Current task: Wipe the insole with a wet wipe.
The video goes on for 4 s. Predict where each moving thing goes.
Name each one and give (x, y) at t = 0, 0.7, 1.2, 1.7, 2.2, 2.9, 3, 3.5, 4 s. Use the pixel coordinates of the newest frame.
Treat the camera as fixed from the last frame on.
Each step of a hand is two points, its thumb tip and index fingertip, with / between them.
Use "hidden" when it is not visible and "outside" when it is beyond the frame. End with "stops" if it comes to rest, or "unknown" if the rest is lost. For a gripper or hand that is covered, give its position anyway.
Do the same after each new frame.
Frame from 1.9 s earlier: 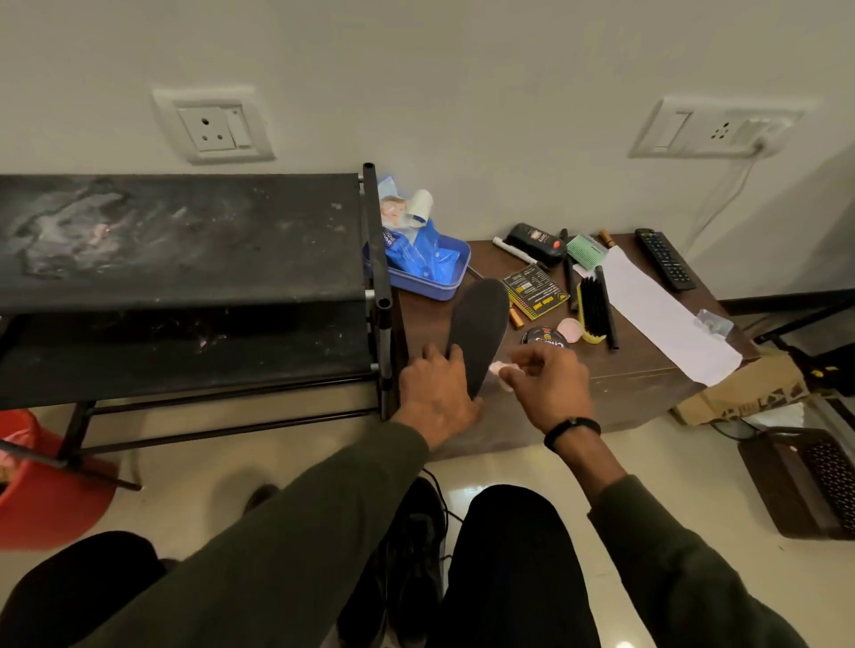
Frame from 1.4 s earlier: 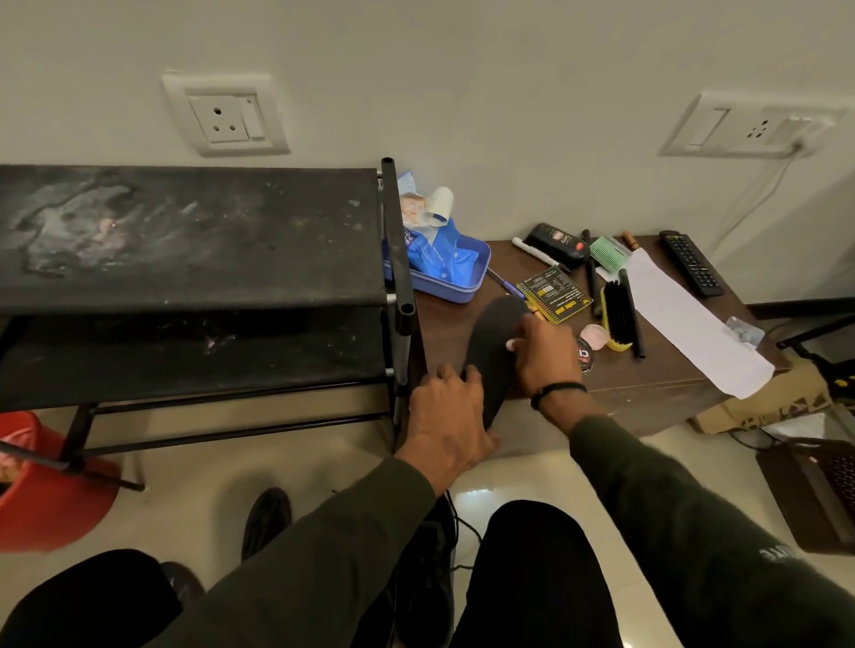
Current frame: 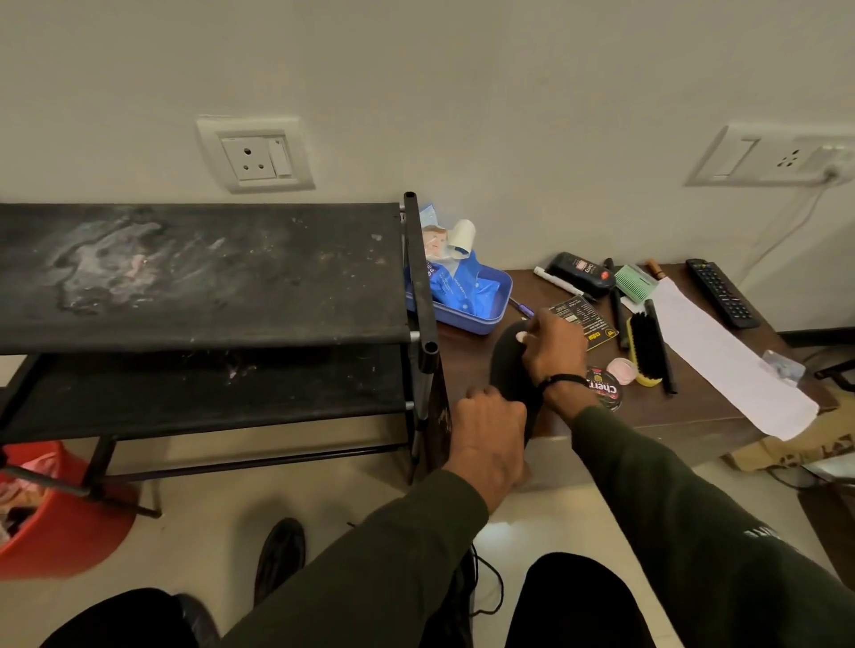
black insole: (512, 382) (517, 387) (518, 392) (512, 388) (512, 391) (520, 390) (518, 392) (377, 587) (338, 578)
crumpled pinkish-white wet wipe: (524, 337) (501, 343) (534, 347) (484, 476) (515, 480) (557, 483) (559, 477) (416, 541) (391, 573)
left hand: (526, 455)/(505, 420) (517, 453)/(509, 415) (529, 430)/(507, 404) (472, 420)/(497, 395) (476, 451)/(461, 415) (533, 488)/(534, 486) (530, 491)/(529, 482) outside outside
right hand: (528, 338)/(527, 332) (499, 344)/(507, 340) (539, 344)/(540, 336) (491, 472)/(489, 473) (519, 477)/(527, 464) (575, 479)/(572, 462) (564, 482)/(574, 465) (419, 551)/(422, 522) (381, 582)/(385, 559)

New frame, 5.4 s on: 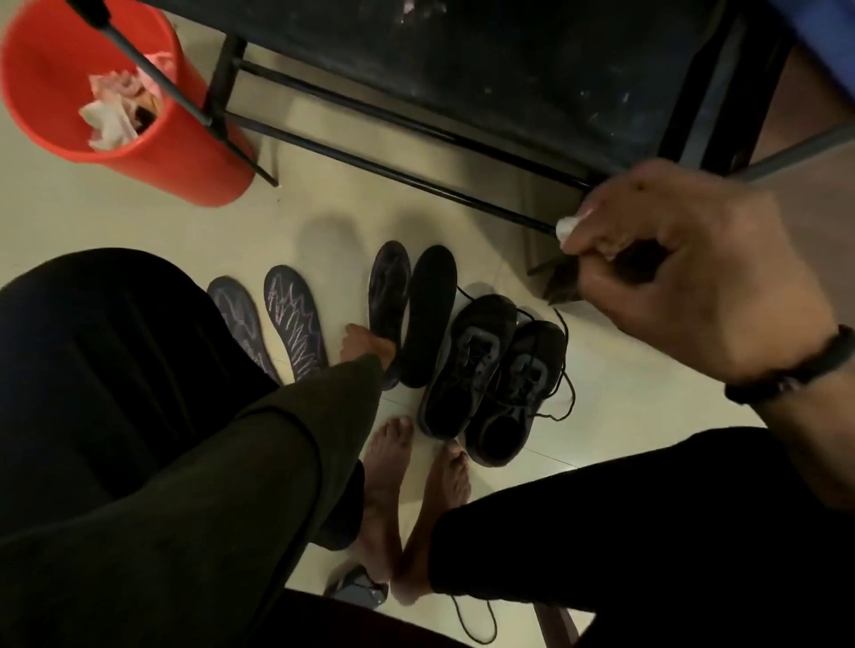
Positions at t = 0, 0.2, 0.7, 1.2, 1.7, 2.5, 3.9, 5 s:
dark insole with soapy streaks: (387, 307) (388, 310) outside hidden outside outside outside outside
crumpled pinkish-white wet wipe: (570, 230) (566, 251) (694, 345) outside outside hidden hidden outside
left hand: (391, 344)/(355, 335) (394, 329)/(374, 324) (488, 386)/(460, 377) (829, 402)/(770, 364) outside outside (812, 282)/(843, 262) (795, 269)/(793, 253)
right hand: (583, 250)/(575, 253) (576, 270)/(568, 264) (674, 344)/(705, 321) outside outside outside outside outside

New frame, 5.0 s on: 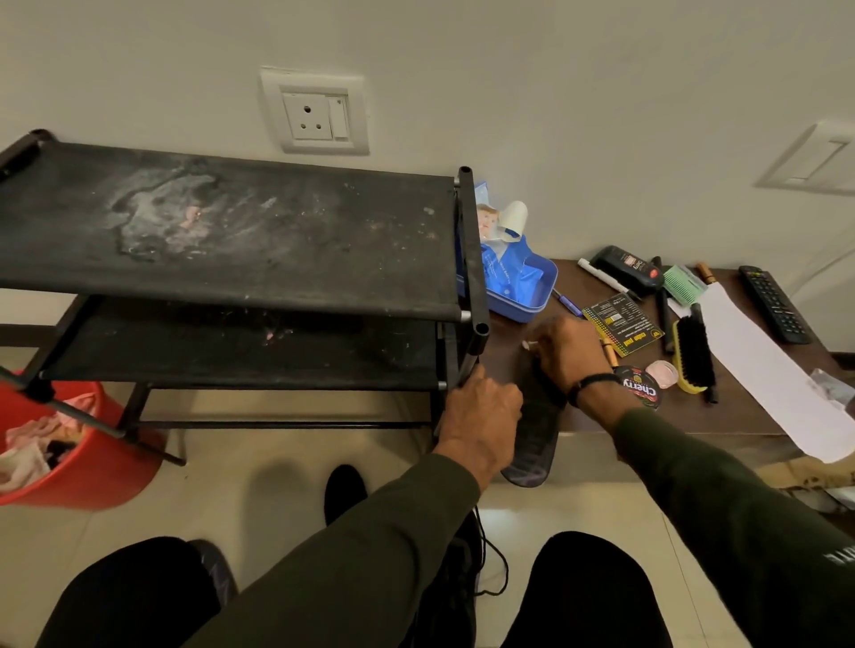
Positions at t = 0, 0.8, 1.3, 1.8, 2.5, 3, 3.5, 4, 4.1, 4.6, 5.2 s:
crumpled pinkish-white wet wipe: (530, 345) (529, 338) (529, 333) (522, 351) (551, 325) (565, 336) (584, 340) (572, 320) (555, 324) (540, 331) (548, 330)
left hand: (518, 410)/(517, 401) (513, 413)/(514, 405) (511, 412)/(524, 388) (522, 411)/(530, 380) stops
right hand: (535, 346)/(535, 346) (526, 391)/(523, 376) (524, 335)/(550, 320) (521, 348)/(543, 350) (554, 325)/(547, 324) (573, 337)/(566, 334) (587, 339)/(585, 342) (575, 318)/(571, 317) (566, 321)/(560, 320) (551, 327)/(543, 330) (552, 366)/(540, 363)

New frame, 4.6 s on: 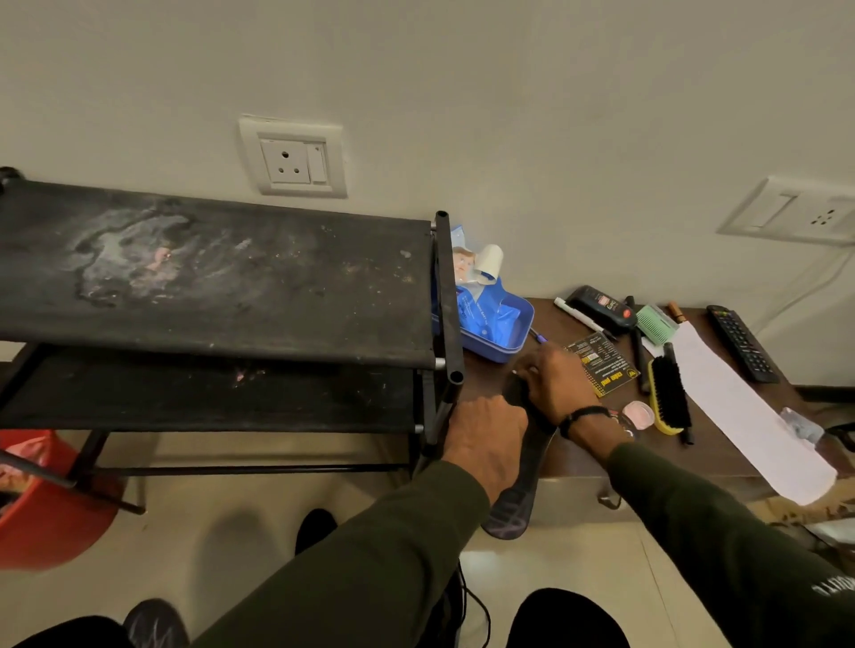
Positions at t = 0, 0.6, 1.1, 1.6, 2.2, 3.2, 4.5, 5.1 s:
dark insole with soapy streaks: (532, 444) (525, 451) (527, 445) (525, 442) (526, 437) (525, 411) stops
crumpled pinkish-white wet wipe: (518, 371) (526, 370) (532, 369) (541, 399) (554, 448) (532, 409) (506, 391) hidden
left hand: (507, 449)/(513, 427) (501, 448)/(510, 428) (496, 462)/(504, 436) (481, 476)/(494, 454) (486, 479)/(484, 447) (484, 510)/(508, 479) (487, 513)/(496, 491) (493, 523)/(500, 489)
right hand: (529, 368)/(521, 370) (530, 408)/(519, 405) (538, 369)/(538, 364) (521, 456)/(526, 455) (562, 459)/(556, 438) (530, 402)/(533, 397) (515, 390)/(514, 392) (513, 409)/(516, 401)

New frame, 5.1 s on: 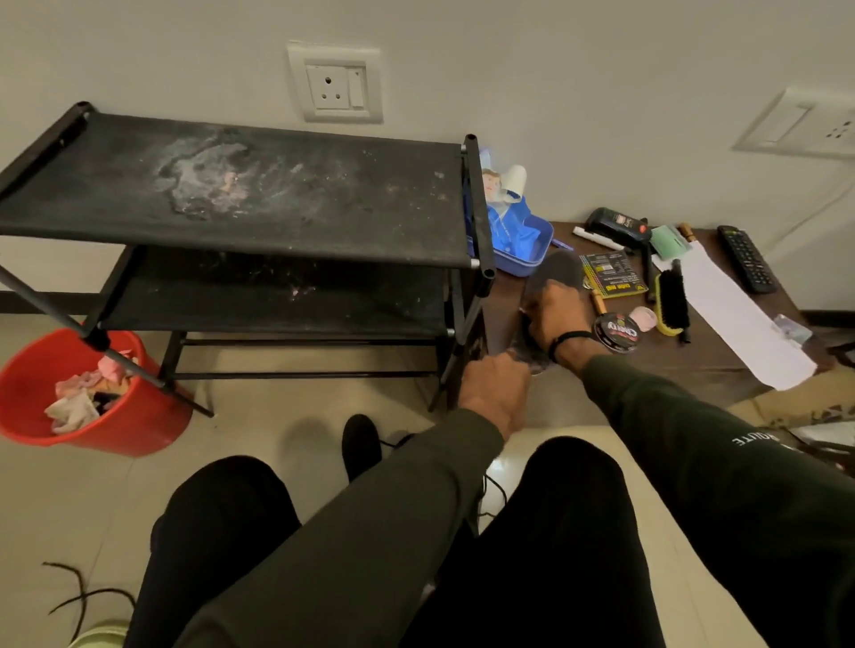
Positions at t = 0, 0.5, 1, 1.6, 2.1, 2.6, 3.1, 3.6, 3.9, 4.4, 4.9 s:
dark insole with soapy streaks: (541, 310) (547, 316) (546, 312) (549, 316) (550, 313) (548, 314) (548, 305) (556, 311) (556, 293) stops
left hand: (516, 396)/(522, 372) (510, 392)/(517, 372) (512, 400)/(523, 368) (516, 398)/(521, 369) (520, 408)/(523, 344) (527, 412)/(517, 320) (534, 409)/(516, 315) (512, 351)/(512, 326) (540, 372)/(521, 357) (538, 360)/(514, 351) (544, 360)/(522, 308)
right hand: (533, 315)/(535, 310) (545, 344)/(544, 341) (571, 288)/(575, 287) (545, 373)/(539, 373) (539, 366)/(534, 368) (529, 366)/(522, 367) (521, 327)/(520, 338) (527, 341)/(525, 344) (529, 303)/(527, 304) (532, 324)/(523, 323) (535, 319)/(529, 320)

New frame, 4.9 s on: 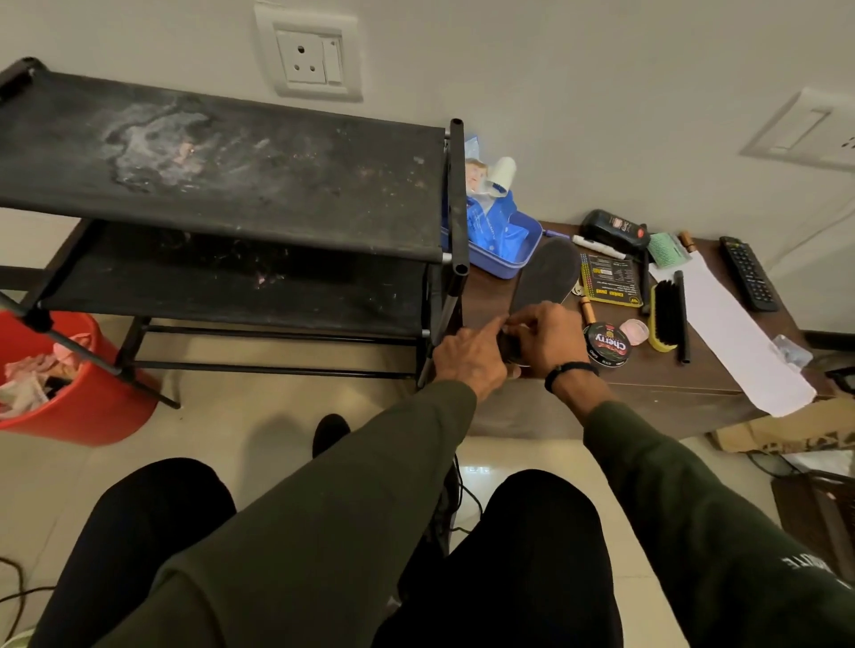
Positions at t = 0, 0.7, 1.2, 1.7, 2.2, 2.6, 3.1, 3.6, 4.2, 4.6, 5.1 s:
dark insole with soapy streaks: (540, 294) (538, 298) (537, 299) (540, 299) (538, 299) (539, 301) (540, 298) (541, 297) (545, 300) (544, 311) (527, 330)
crumpled pinkish-white wet wipe: hidden (529, 353) (524, 367) (534, 369) (538, 335) (539, 341) (529, 330) (546, 351) (569, 379) (548, 351) (530, 351)
left hand: (522, 369)/(503, 312) (515, 374)/(509, 318) (513, 380)/(509, 317) (512, 381)/(512, 316) (512, 377)/(511, 315) (514, 382)/(510, 316) (516, 374)/(515, 314) (482, 368)/(512, 313) (537, 386)/(539, 334) (513, 380)/(522, 364) (491, 416)/(501, 412)
right hand: (515, 325)/(509, 326) (526, 355)/(517, 356) (541, 366)/(530, 370) (549, 370)/(541, 373) (542, 335)/(537, 334) (544, 340)/(539, 342) (535, 336)/(525, 335) (500, 366)/(498, 360) (568, 377)/(570, 373) (549, 350)/(557, 350) (538, 349)/(540, 354)

